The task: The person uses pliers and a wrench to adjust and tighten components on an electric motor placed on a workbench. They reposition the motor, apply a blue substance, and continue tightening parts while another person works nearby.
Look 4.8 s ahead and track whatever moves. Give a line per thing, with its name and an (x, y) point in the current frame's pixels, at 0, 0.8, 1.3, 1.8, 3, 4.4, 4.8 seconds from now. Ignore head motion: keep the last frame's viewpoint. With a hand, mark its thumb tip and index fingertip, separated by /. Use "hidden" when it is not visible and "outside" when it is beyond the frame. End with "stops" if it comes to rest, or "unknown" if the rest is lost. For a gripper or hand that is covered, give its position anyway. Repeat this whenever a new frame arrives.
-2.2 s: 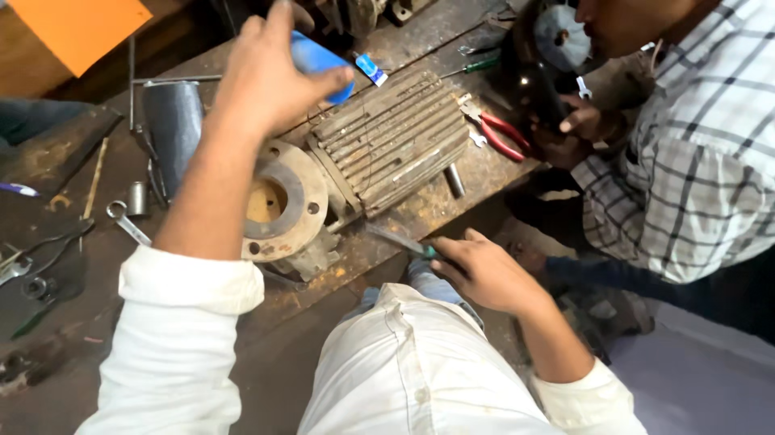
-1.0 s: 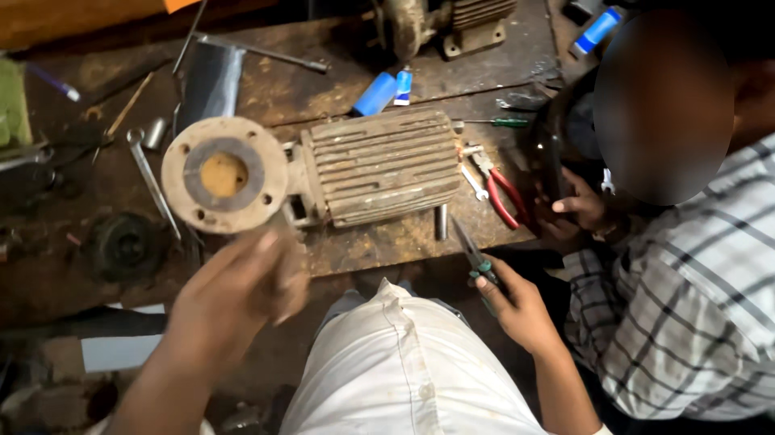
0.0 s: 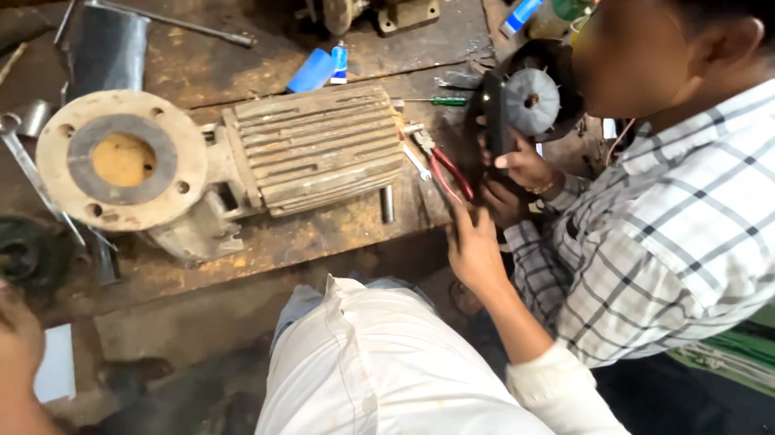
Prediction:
small open-ended steel wrench: (415, 161) (413, 188) (428, 211) (264, 234) (244, 205) (240, 205) (262, 207)
left hand: (54, 282)/(47, 283) (226, 293)/(219, 285) (269, 233)/(248, 191) (158, 265)/(162, 243) (149, 175)/(138, 156) (229, 251)/(231, 238) (244, 221)/(238, 206)
right hand: (450, 228)/(452, 195) (426, 198)/(434, 178) (429, 213)/(432, 209) (294, 240)/(299, 229) (263, 223)/(277, 223) (263, 234)/(271, 214) (276, 223)/(284, 203)

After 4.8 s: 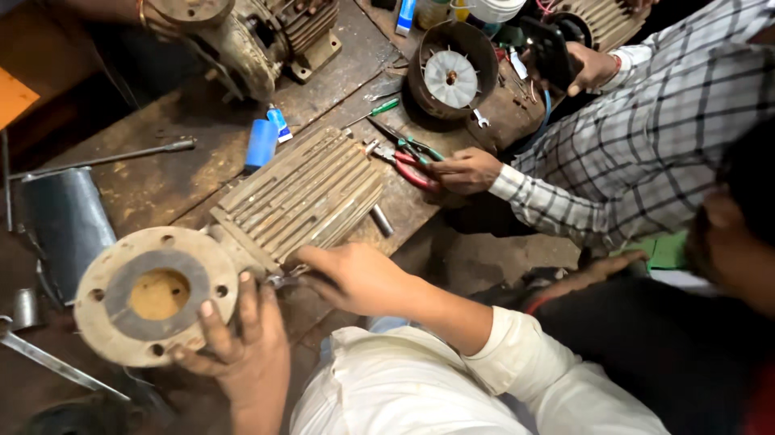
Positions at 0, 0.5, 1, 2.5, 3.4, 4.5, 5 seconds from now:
small open-ended steel wrench: (291, 275) (289, 199) (300, 198) (239, 181) (258, 173) (181, 176) (176, 196)
right hand: (305, 285)/(302, 265) (307, 201)/(302, 192) (314, 198)/(307, 189) (266, 193)/(257, 181) (255, 174)/(250, 170) (175, 192)/(189, 177) (176, 214)/(183, 188)

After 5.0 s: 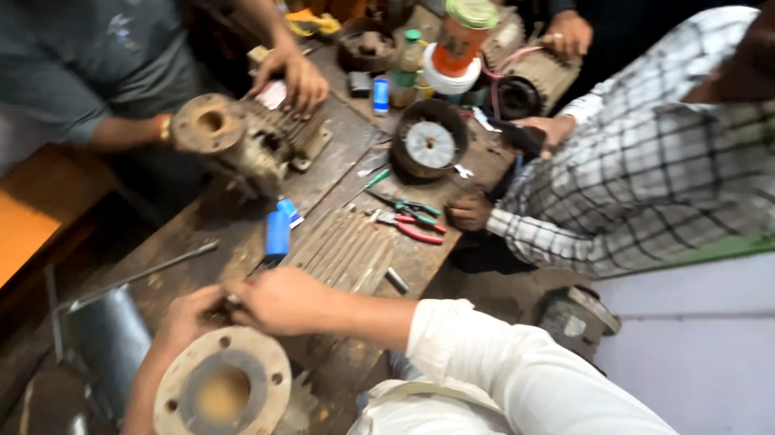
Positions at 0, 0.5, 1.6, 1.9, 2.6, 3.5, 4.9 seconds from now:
small open-ended steel wrench: (230, 301) (205, 277) (211, 277) (208, 303) (224, 305) (240, 295) (229, 283)
left hand: (233, 320)/(238, 297) (242, 309)/(243, 291) (245, 312)/(243, 300) (242, 316)/(242, 295) (240, 317)/(236, 303) (243, 315)/(238, 304) (244, 325)/(243, 318)
right hand: (233, 317)/(234, 293) (209, 301)/(220, 282) (191, 269)/(188, 262) (229, 301)/(215, 291) (247, 325)/(225, 298) (200, 278)/(187, 265) (207, 286)/(222, 280)

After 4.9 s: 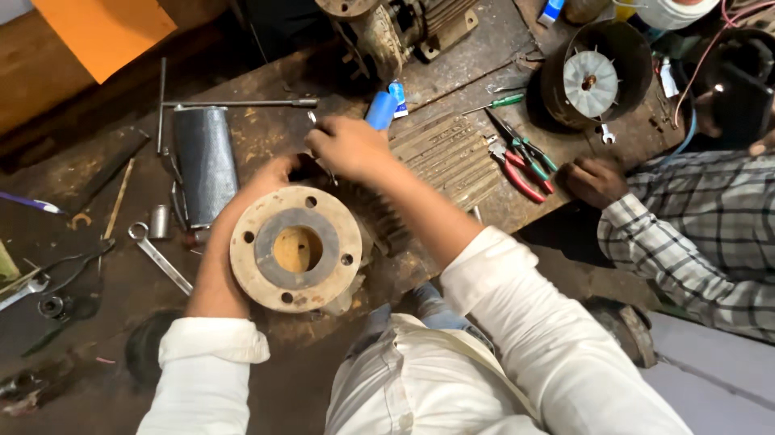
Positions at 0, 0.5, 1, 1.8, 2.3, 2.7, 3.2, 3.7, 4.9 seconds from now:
small open-ended steel wrench: (322, 147) (363, 133) (344, 164) (410, 165) (413, 164) (413, 166) (422, 160) (422, 165) (425, 171)
left hand: (322, 195)/(322, 188) (325, 194)/(328, 185) (324, 195)/(327, 183) (335, 194)/(331, 186) (336, 196)/(331, 184) (334, 196)/(330, 184) (334, 196)/(329, 187) (338, 190)/(327, 180) (228, 186)/(230, 183)
right hand: (302, 140)/(316, 141) (361, 128)/(361, 127) (338, 174)/(343, 157) (410, 154)/(417, 161) (413, 154)/(419, 161) (416, 152)/(426, 166) (422, 151)/(427, 159) (421, 152)/(424, 159) (428, 168)/(430, 173)

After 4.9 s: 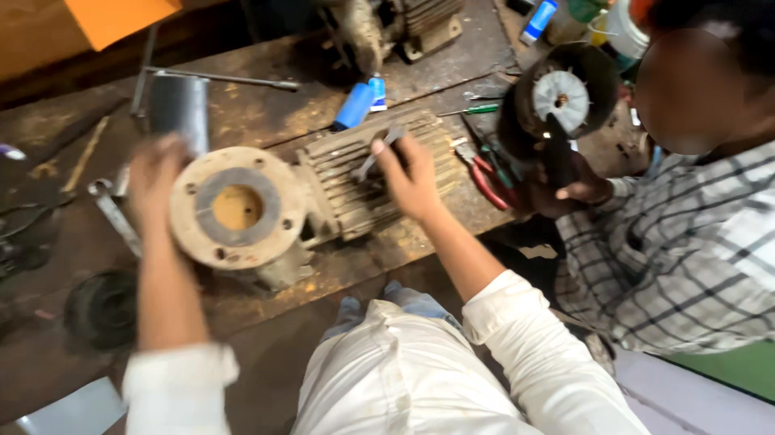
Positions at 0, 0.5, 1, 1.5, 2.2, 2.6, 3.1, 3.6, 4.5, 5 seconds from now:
small open-ended steel wrench: (377, 153) (501, 193) (497, 151) (490, 177) (482, 171) (484, 146) (480, 82) (462, 82) (482, 142) (459, 159)
left hand: (184, 145)/(188, 145) (333, 276)/(323, 256) (342, 240)/(332, 231) (326, 236)/(317, 226) (324, 242)/(316, 228) (323, 242)/(312, 234) (321, 246)/(310, 238) (319, 248)/(313, 235) (310, 249)/(303, 241) (303, 254)/(301, 246)
right hand: (378, 150)/(382, 157) (507, 196)/(500, 190) (495, 152)/(488, 147) (494, 177)/(487, 176) (479, 185)/(476, 185) (480, 150)/(486, 147) (480, 90)/(493, 77) (469, 89)/(471, 79) (459, 152)/(459, 146) (439, 167)/(440, 164)

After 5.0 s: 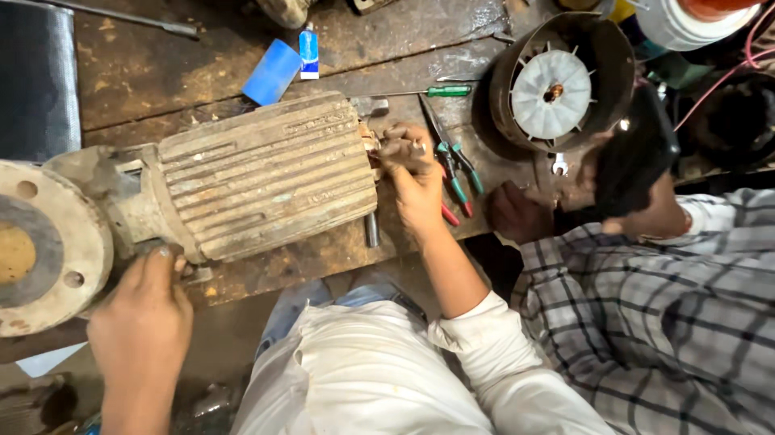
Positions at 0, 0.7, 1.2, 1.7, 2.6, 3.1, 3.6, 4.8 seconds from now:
small open-ended steel wrench: (413, 149) (426, 164) (453, 175) (415, 185) (193, 269) (160, 284) (198, 291) (229, 261)
left hand: (173, 274)/(168, 263) (174, 279)/(170, 274) (173, 272)/(167, 280) (184, 267)/(169, 279) (167, 293)/(151, 277) (168, 300)/(166, 287) (121, 356)/(114, 341) (202, 338)/(202, 290)
right hand: (384, 159)/(385, 153) (392, 175)/(397, 167) (413, 173)/(420, 172) (404, 184)/(407, 179) (219, 293)/(196, 273) (194, 298)/(175, 275) (199, 301)/(194, 284) (234, 283)/(244, 261)

